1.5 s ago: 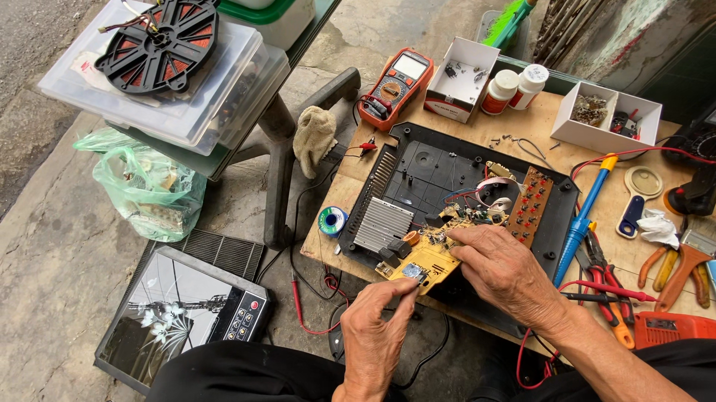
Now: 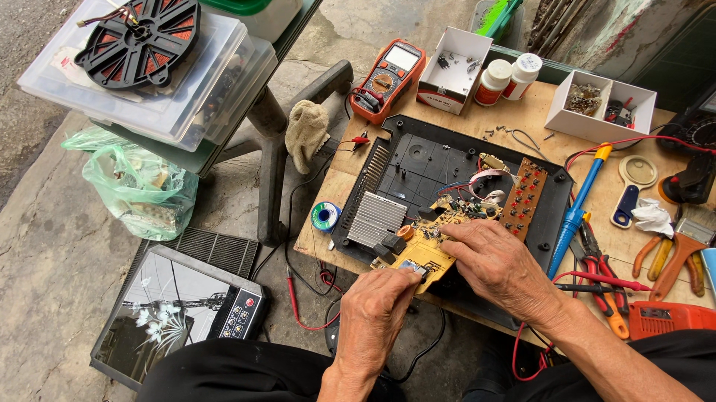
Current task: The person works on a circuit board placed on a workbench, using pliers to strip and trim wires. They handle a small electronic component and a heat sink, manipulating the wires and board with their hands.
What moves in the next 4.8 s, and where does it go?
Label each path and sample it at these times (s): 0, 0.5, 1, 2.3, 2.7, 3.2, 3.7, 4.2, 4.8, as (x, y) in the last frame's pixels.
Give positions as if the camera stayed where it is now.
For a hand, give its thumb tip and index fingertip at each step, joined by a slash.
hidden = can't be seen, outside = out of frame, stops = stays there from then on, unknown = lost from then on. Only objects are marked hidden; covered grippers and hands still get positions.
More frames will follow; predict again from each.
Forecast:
small black transistor: (422, 276) (426, 274) hidden (446, 294) stops
left hand: (417, 284)/(419, 278) (429, 290)/(421, 280) (428, 282)/(430, 270) (429, 319)/(415, 309) (434, 317)/(430, 309) (443, 317)/(436, 308) (437, 315)/(430, 311) (354, 273)/(366, 276) (362, 256)/(350, 239)
right hand: (456, 252)/(444, 246) (457, 252)/(445, 250) (457, 254)/(446, 251) (461, 289)/(453, 270) (454, 297)/(450, 275) (457, 295)/(454, 275) (462, 293)/(457, 270) (452, 296)/(452, 268) (458, 289)/(453, 264)

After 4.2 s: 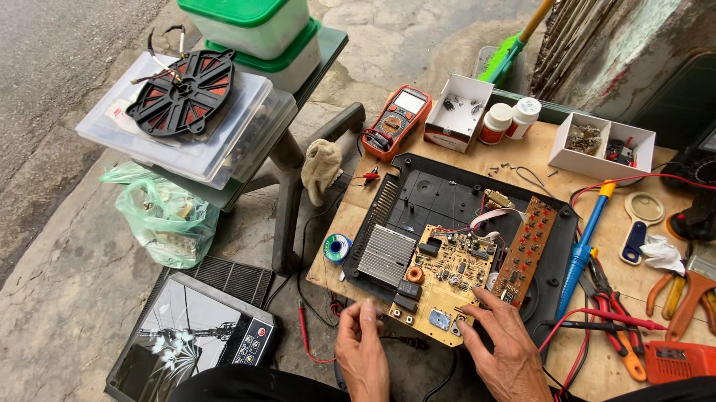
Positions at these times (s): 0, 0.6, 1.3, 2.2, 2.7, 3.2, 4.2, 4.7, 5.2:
left hand: (365, 304)/(377, 307) (373, 288)/(361, 271) (377, 275)/(362, 226) (452, 331)/(450, 299) (443, 328)/(438, 291) (424, 337)/(424, 336) (382, 280)/(358, 261) (385, 290)/(371, 241) (372, 276)/(391, 237)
right hand: (462, 331)/(461, 302) (468, 323)/(462, 298) (475, 300)/(469, 276) (481, 320)/(482, 311) (479, 326)/(479, 315) (456, 338)/(468, 307) (459, 334)/(458, 305) stops

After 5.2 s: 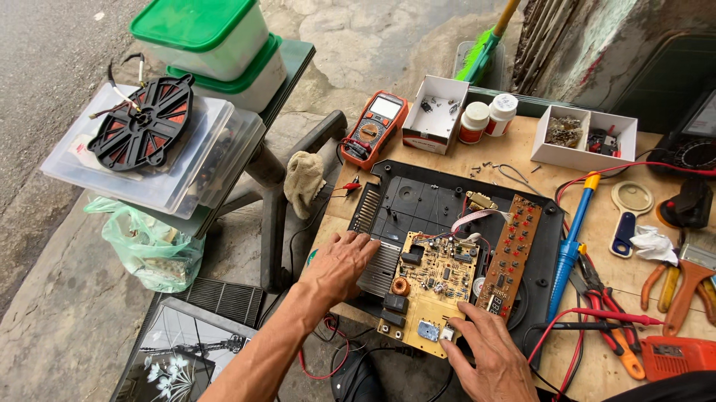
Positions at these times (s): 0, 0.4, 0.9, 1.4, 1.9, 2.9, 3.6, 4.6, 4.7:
yellow circuit board: (432, 290) (432, 291) (439, 287) (440, 288) (441, 288) (423, 247) (435, 251) (431, 291) (432, 292)
finned aluminium heat sink: (377, 268) (358, 232) (363, 273) (365, 276) (367, 280) (433, 301) (433, 312) (370, 257) (370, 256)
left hand: (357, 291)/(374, 250) (366, 272)/(342, 207) (323, 288)/(372, 266) (326, 288)/(370, 271) (327, 289)/(372, 274) (402, 258)/(413, 308) (404, 264)/(424, 315) (388, 277)/(351, 244) (390, 277)/(352, 246)

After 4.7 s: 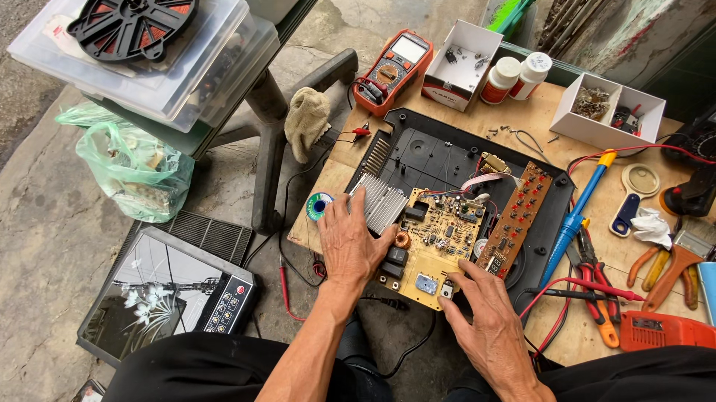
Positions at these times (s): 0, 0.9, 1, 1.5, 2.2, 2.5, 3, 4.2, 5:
small black transistor: (446, 290) (444, 290) (442, 290) (442, 288) (463, 300) (467, 299) (469, 294) (463, 291) (459, 294)
left hand: (394, 227)/(360, 190) (457, 298)/(445, 282) (455, 294)/(445, 282) (451, 292)/(443, 280) (458, 303)/(460, 296) (462, 306)/(464, 293) (472, 312)/(467, 292) (460, 304)/(465, 284) (459, 301)/(462, 287)
right hand: (442, 306)/(447, 271) (476, 298)/(477, 271) (477, 298)/(479, 273) (476, 301)/(477, 275) (478, 309)/(474, 293) (482, 305)/(478, 294) (485, 298)/(483, 290) (475, 302)/(476, 287) (472, 299)/(467, 286)

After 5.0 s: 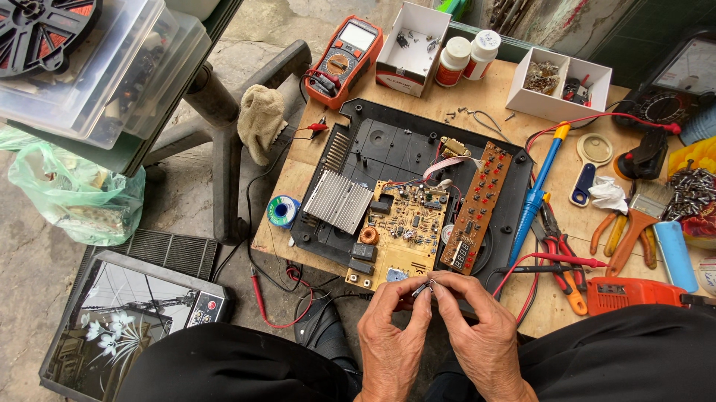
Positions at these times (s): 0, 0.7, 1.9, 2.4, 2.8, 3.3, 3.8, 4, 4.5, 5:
small black transistor: (426, 286) (430, 291) hidden hidden hidden (446, 236) (466, 243) (441, 256) (388, 288) (410, 300)
red and black needle-nose pliers: (556, 242) (556, 242) (556, 242) (556, 242) (556, 242) (556, 242) (562, 235) (560, 252) (586, 238) hidden
right hand: (438, 290)/(432, 278) (444, 298)/(438, 280) (608, 238)/(610, 228) (649, 265)/(628, 252) outside (544, 274)/(560, 257) (566, 230)/(570, 232) (580, 216)/(575, 223) (583, 222)/(598, 234) unknown

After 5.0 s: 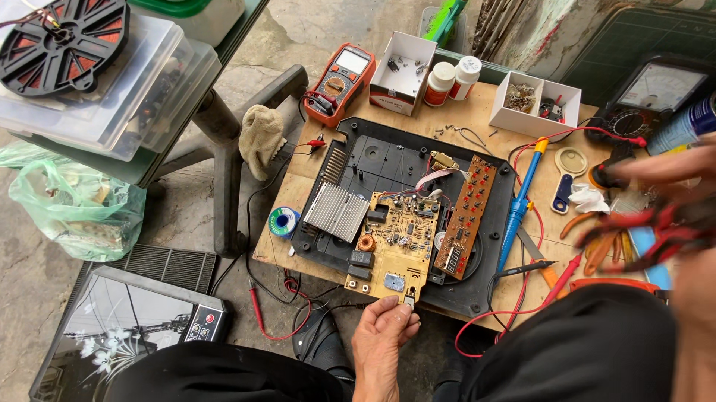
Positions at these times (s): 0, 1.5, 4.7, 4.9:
red and black needle-nose pliers: hidden (462, 319) (456, 392) hidden

